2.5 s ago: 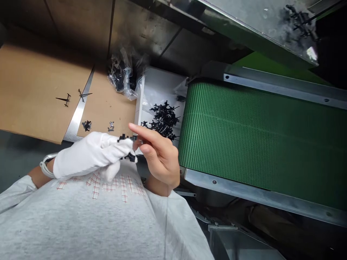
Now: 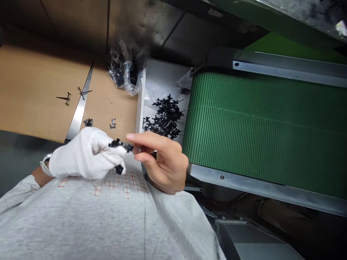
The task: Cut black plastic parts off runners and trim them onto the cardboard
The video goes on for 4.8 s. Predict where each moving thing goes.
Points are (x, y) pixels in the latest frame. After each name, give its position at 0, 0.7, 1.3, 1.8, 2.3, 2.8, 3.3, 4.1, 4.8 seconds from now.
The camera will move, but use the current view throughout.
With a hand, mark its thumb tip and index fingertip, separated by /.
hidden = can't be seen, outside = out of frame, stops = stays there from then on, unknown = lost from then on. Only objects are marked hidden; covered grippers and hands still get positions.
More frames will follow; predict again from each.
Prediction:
black plastic part: (119, 152) (117, 146) (88, 124) (91, 124) (89, 123) (84, 123) stops
black plastic part: (113, 123) (113, 123) (113, 123) (113, 123) (119, 118) (119, 116) (116, 119) (121, 125) (123, 129)
slim metal utility knife: (142, 150) (141, 132) hidden hidden (124, 129) (124, 129) (125, 134) (124, 137) (134, 139)
left hand: (127, 149)/(117, 176) (123, 141)/(111, 164) (89, 121)/(85, 130) (93, 125)/(87, 126) (103, 114)/(103, 123) (120, 124)/(111, 125) (114, 118)/(100, 123) (119, 134)/(116, 129) (122, 137)/(112, 139)
right hand: (133, 157)/(123, 136) (138, 134)/(128, 119) (109, 125)/(114, 122) (110, 124)/(113, 121) (113, 115)/(116, 119) (108, 119)/(121, 122) (108, 127)/(123, 124) (110, 132)/(123, 129) (124, 129)/(124, 119)

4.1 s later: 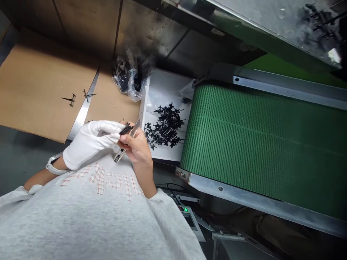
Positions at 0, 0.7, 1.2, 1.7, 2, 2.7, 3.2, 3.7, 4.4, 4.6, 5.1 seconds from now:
black plastic part: (126, 130) (128, 134) (121, 140) (118, 143) (116, 136) (121, 143) (119, 145) (118, 148) (116, 149) (116, 148) (115, 146)
slim metal utility knife: (127, 142) (137, 145) (139, 145) (141, 144) (137, 140) (130, 148) (129, 150) (128, 154) (126, 154) (126, 154) (129, 153)
left hand: (122, 139)/(120, 133) (125, 142)/(115, 143) (112, 114)/(113, 145) (121, 128)/(105, 160) (117, 123)/(106, 155) (121, 130)/(113, 165) (122, 130)/(104, 168) (116, 132)/(100, 169) (113, 131)/(101, 170) (115, 128)/(100, 170) (117, 131)/(96, 166)
right hand: (114, 136)/(126, 134) (129, 135)/(128, 125) (128, 132)/(122, 134) (120, 142)/(117, 137) (137, 145)/(125, 117) (122, 155)/(117, 124) (119, 154)/(110, 131) (119, 160)/(110, 134) (117, 161)/(109, 134) (116, 160)/(110, 132) (117, 154)/(110, 133)

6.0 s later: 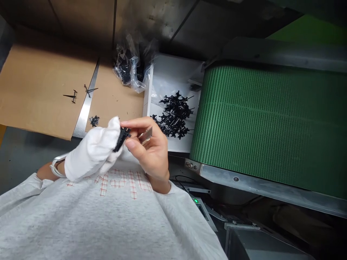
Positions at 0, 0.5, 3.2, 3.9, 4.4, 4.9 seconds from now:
black plastic part: (121, 138) (118, 135) (121, 129) stops
slim metal utility knife: (143, 136) (134, 143) (131, 146) (133, 144) (133, 143) (130, 143)
left hand: (125, 119)/(104, 164) (120, 117)/(103, 160) (124, 120)/(121, 137) (124, 120)/(116, 142) stops
right hand: (122, 142)/(118, 125) (130, 148)/(124, 119) (122, 149)/(115, 123) (119, 147)/(111, 125) (121, 149)/(114, 124) (120, 148)/(115, 122)

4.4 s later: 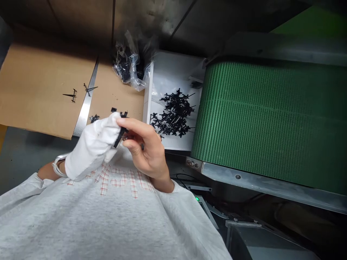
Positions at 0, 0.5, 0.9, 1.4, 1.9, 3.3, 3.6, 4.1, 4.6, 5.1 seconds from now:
slim metal utility knife: (133, 142) (130, 141) (130, 141) (134, 138) (132, 136) hidden hidden hidden (143, 129) (138, 132)
left hand: (129, 117)/(116, 142) (121, 114)/(116, 141) (121, 116)/(109, 144) (123, 108)/(107, 147) (123, 108)/(108, 145) (128, 111)/(107, 148) (128, 109)/(108, 145) (120, 110)/(107, 144) unknown
right hand: (121, 148)/(114, 122) (120, 146)/(115, 120) (120, 147)/(113, 121) (128, 148)/(129, 130) (124, 145)/(123, 131) (106, 147)/(120, 138) (105, 146)/(120, 143) (108, 136)/(120, 142) (131, 143)/(143, 125) (128, 133)/(140, 120)

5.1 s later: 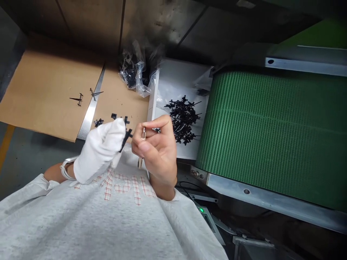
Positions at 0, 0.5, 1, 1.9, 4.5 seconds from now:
black plastic part: (124, 131) (132, 137) (149, 151) (154, 145) (171, 132)
slim metal utility knife: (143, 143) (146, 137) (157, 160) (172, 147) (193, 145)
left hand: (129, 116)/(116, 151) (145, 146)/(120, 153) unknown
right hand: (132, 144)/(144, 130) (133, 137)/(148, 130) (150, 143)/(158, 137) (150, 144)/(174, 143) (168, 138)/(186, 143)

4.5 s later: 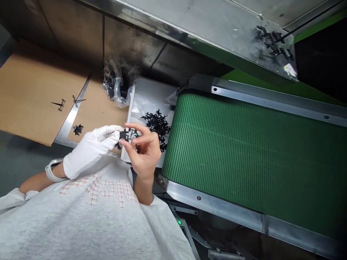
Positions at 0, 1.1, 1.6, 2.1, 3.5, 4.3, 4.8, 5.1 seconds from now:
black plastic part: (125, 136) (121, 147) (119, 143) (119, 146) (123, 147) stops
slim metal utility knife: (138, 148) (143, 152) (134, 153) (128, 151) hidden hidden hidden hidden
left hand: (122, 135)/(123, 130) (124, 147)/(127, 150) (118, 138)/(114, 152) (123, 142)/(117, 152) (129, 141)/(118, 155) (132, 140)/(118, 156) (129, 143)/(117, 159) (123, 142)/(117, 159)
right hand: (121, 142)/(133, 146) (122, 142)/(123, 143) (139, 148)/(127, 126) (129, 159)/(121, 130) (128, 153)/(127, 142) (127, 154)/(125, 142) stops

